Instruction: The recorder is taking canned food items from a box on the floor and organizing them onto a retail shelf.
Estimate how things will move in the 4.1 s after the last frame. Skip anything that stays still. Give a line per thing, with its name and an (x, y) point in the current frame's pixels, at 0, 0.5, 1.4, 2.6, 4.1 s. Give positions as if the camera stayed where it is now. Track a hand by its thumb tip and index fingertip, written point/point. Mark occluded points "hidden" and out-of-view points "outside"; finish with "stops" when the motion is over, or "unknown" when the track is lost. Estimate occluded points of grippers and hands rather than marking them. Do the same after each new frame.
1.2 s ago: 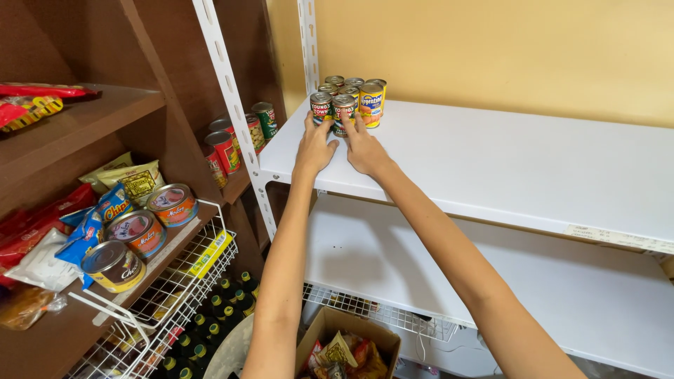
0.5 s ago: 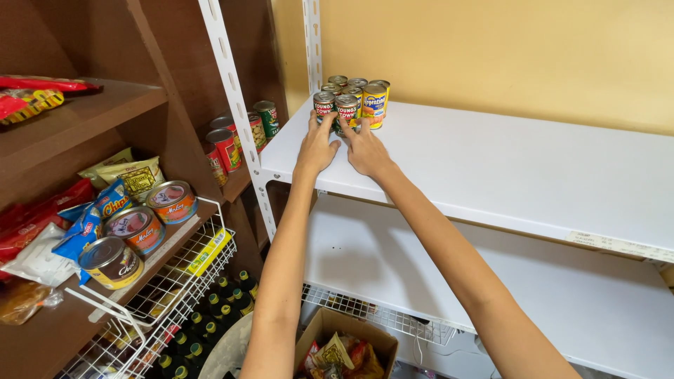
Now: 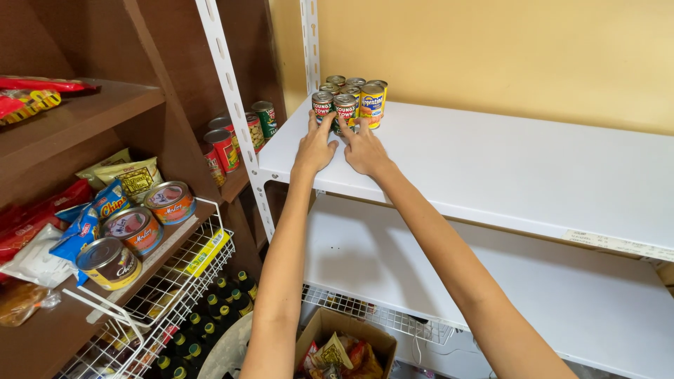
left hand: (336, 144)/(332, 111) (337, 141)/(334, 110) (409, 209)/(407, 205) outside outside
right hand: (350, 147)/(339, 116) (352, 145)/(341, 115) (418, 218)/(419, 208) outside outside

